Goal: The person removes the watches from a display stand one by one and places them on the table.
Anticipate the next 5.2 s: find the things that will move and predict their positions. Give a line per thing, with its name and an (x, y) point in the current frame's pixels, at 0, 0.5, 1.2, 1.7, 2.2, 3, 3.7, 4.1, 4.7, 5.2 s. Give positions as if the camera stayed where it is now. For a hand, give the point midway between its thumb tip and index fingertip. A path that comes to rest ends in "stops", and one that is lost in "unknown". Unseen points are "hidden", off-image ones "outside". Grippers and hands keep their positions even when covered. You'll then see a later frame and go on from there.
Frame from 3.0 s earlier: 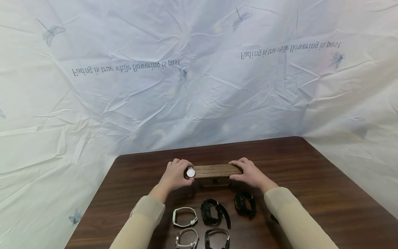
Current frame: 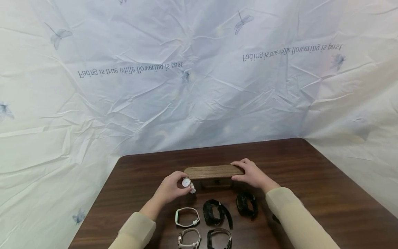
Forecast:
white watch with round white dial: (188, 184) (190, 185) (193, 187) (202, 185) (208, 189) (221, 202) (233, 213) (239, 217) (244, 223) (247, 229)
left hand: (190, 185) (192, 186) (194, 188) (204, 188) (208, 192) (219, 204) (228, 216) (234, 219) (239, 226) (246, 230)

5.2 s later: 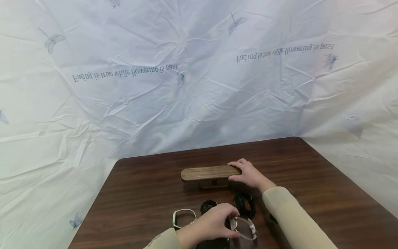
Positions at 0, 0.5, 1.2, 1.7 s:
white watch with round white dial: (243, 228) (248, 236) (250, 238) (251, 238)
left hand: (242, 229) (246, 238) (246, 244) (248, 244)

